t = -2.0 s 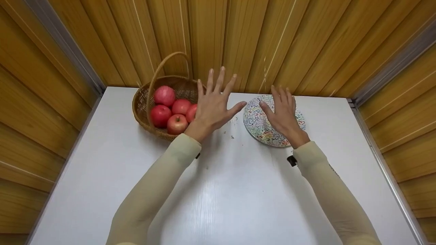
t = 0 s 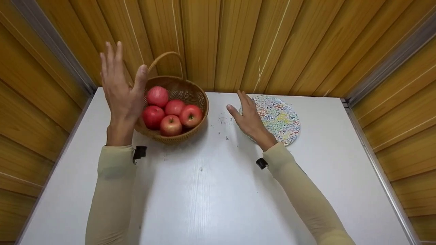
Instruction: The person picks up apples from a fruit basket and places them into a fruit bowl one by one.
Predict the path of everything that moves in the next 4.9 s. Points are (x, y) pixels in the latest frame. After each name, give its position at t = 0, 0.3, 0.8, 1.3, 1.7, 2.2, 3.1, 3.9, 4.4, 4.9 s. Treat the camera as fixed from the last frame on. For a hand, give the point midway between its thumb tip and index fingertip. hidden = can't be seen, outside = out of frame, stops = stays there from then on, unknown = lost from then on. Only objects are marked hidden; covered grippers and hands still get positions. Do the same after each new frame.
wicker basket with handle: (170, 110) (170, 110) (170, 110) (170, 110) (170, 110) (168, 110) (167, 111) (172, 111) (180, 110) (187, 109)
left hand: (136, 57) (126, 63) (119, 82) (127, 98) (128, 103) (131, 107) (131, 110) (137, 111) (145, 110) (153, 110)
right hand: (237, 100) (235, 100) (227, 103) (218, 106) (213, 108) (210, 112) (206, 113) (212, 113) (220, 112) (226, 110)

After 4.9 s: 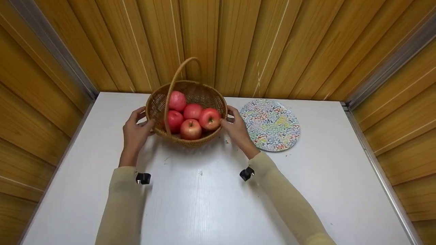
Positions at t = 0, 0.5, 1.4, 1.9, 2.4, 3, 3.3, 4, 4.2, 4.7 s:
red apple: (210, 119) (210, 119) (210, 119) (210, 119) (213, 120) (213, 119) (214, 118) (215, 114) (216, 113) (227, 105)
right hand: (226, 114) (231, 114) (231, 113) (221, 114) (214, 121) (214, 121) (216, 120) (218, 114) (220, 112) (233, 103)

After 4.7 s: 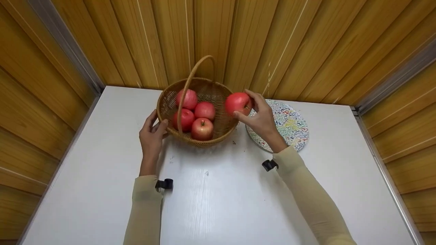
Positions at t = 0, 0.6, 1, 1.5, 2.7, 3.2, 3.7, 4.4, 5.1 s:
red apple: (238, 105) (262, 96) (271, 93) (277, 93) (277, 104) (276, 107) (275, 106) stops
right hand: (243, 103) (267, 94) (277, 91) (282, 91) (281, 100) (281, 102) (280, 103) (283, 101) (282, 98)

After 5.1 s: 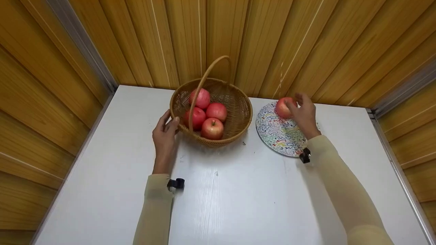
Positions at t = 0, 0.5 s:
right hand: (294, 99) (281, 98)

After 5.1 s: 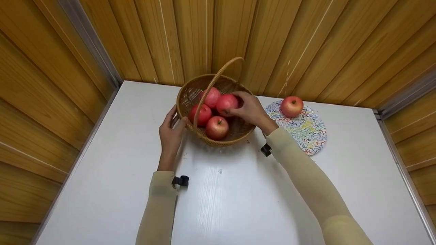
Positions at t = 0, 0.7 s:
red apple: (228, 104) (236, 99)
right hand: (232, 104) (244, 98)

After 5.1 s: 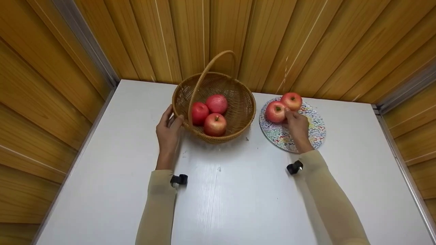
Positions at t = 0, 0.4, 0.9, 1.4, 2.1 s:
right hand: (289, 113) (289, 113) (292, 110) (289, 107) (274, 105)

